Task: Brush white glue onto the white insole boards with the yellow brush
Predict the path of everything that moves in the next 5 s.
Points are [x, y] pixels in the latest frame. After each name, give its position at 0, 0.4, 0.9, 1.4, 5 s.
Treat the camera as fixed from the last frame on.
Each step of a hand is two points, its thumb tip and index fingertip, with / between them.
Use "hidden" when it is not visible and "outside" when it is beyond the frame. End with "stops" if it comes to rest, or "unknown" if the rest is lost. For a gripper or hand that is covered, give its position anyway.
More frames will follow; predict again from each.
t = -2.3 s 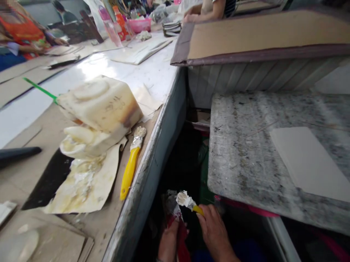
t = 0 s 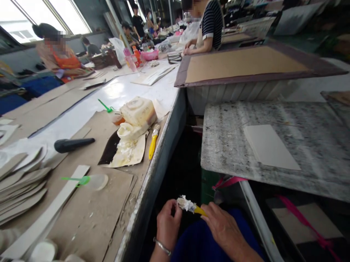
yellow-handled glue brush: [196, 209] [205, 223] [195, 235] [203, 234] hidden
left hand: [178, 205]/[178, 204] [180, 222]/[182, 215] [179, 236]/[184, 231] [184, 227]/[188, 229] unknown
right hand: [204, 215]/[201, 210] [218, 224]/[211, 219] [211, 232]/[202, 230] [223, 237]/[210, 231] unknown

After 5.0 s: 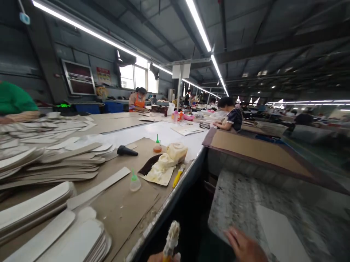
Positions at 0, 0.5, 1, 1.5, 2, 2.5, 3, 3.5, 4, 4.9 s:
yellow-handled glue brush: hidden hidden hidden [160, 245] [164, 254] [165, 246] [166, 236] [173, 236] [160, 244] [153, 255]
yellow-handled glue brush: [178, 176] [180, 176] [199, 188] [210, 234] [207, 237] [187, 235] [209, 227] [197, 244] [193, 238] outside

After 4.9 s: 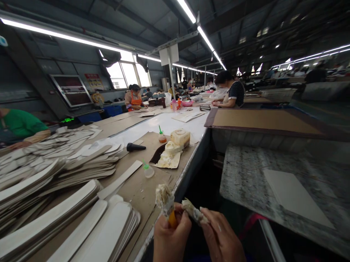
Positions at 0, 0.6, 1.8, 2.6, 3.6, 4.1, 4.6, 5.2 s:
yellow-handled glue brush: [171, 214] [178, 231] [173, 226] [154, 204] hidden [152, 167] [154, 166] [155, 167]
yellow-handled glue brush: [202, 220] [199, 243] hidden [174, 216] hidden [158, 163] [160, 164] [161, 164]
clear squeeze bottle with green nozzle: [149, 172] [149, 172] [149, 172] [149, 172] [154, 171] [186, 160] [182, 149] [180, 149]
left hand: [187, 211]/[187, 215] [192, 226]/[193, 236] [182, 221]/[182, 230] [165, 200]/[168, 202] unknown
right hand: [202, 227]/[198, 212] [199, 225]/[196, 229] [190, 219]/[189, 230] [170, 196]/[174, 204] [150, 169]/[154, 167] [182, 161]/[182, 156] [180, 150]/[177, 147] [178, 148]/[174, 146]

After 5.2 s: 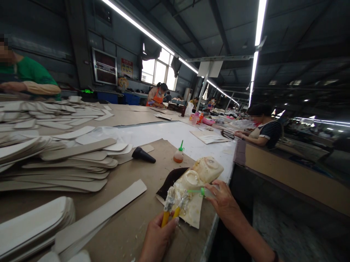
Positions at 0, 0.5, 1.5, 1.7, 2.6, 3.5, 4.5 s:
yellow-handled glue brush: [167, 213] [166, 213] [167, 212] [166, 211] hidden [152, 204] [145, 208]
yellow-handled glue brush: [177, 211] [178, 211] [177, 209] [176, 209] hidden [164, 208] [157, 218]
clear squeeze bottle with green nozzle: [211, 194] [211, 193] [210, 190] [210, 189] [210, 193] [185, 187] [152, 183]
right hand: [209, 193]/[204, 186] [209, 192]/[204, 185] [208, 189]/[204, 183] [209, 188]/[205, 182] [208, 193]/[204, 186] [184, 185]/[185, 180] [153, 181]/[152, 174]

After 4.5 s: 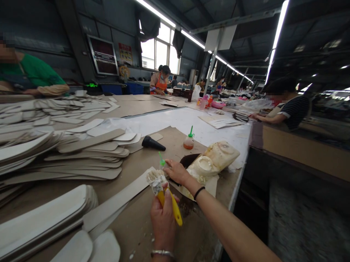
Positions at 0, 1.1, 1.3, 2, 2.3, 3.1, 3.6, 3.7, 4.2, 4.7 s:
yellow-handled glue brush: [160, 194] [187, 200] [172, 196] [172, 195] [173, 194] [176, 195] stops
yellow-handled glue brush: [173, 204] [204, 208] [212, 181] [208, 179] [204, 181] [200, 179] [206, 185] [201, 180] [206, 180] [201, 188]
left hand: [171, 188]/[166, 185] [194, 196]/[194, 193] [182, 192]/[182, 191] [178, 191]/[180, 188] [178, 191]/[181, 190] [179, 194]/[184, 193] stops
right hand: [165, 168]/[163, 162] [206, 201]/[197, 193] [207, 185]/[206, 181] [201, 180]/[202, 181] [199, 181]/[200, 182] [197, 183]/[197, 185] [198, 184]/[198, 184] [198, 184]/[198, 184] [199, 182]/[199, 182] [197, 184]/[197, 185]

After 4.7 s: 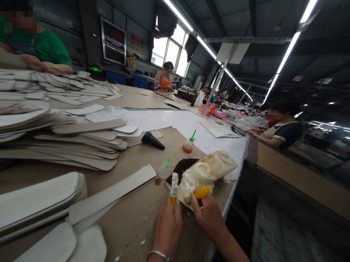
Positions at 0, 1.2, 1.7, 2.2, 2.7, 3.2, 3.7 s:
yellow-handled glue brush: [199, 194] [202, 198] [198, 199] [217, 195] [216, 199] [219, 200] [216, 204]
left hand: [177, 198]/[180, 195] [177, 199]/[180, 197] [177, 199]/[180, 196] [190, 198]/[188, 197] [191, 202]/[187, 204] [193, 200]/[188, 206] [191, 212]/[188, 211]
right hand: [196, 189]/[194, 190] [196, 194]/[195, 193] [196, 194]/[194, 193] [216, 191]/[216, 194] [214, 196]/[212, 196] [216, 198]/[214, 195] [211, 202]/[208, 201]

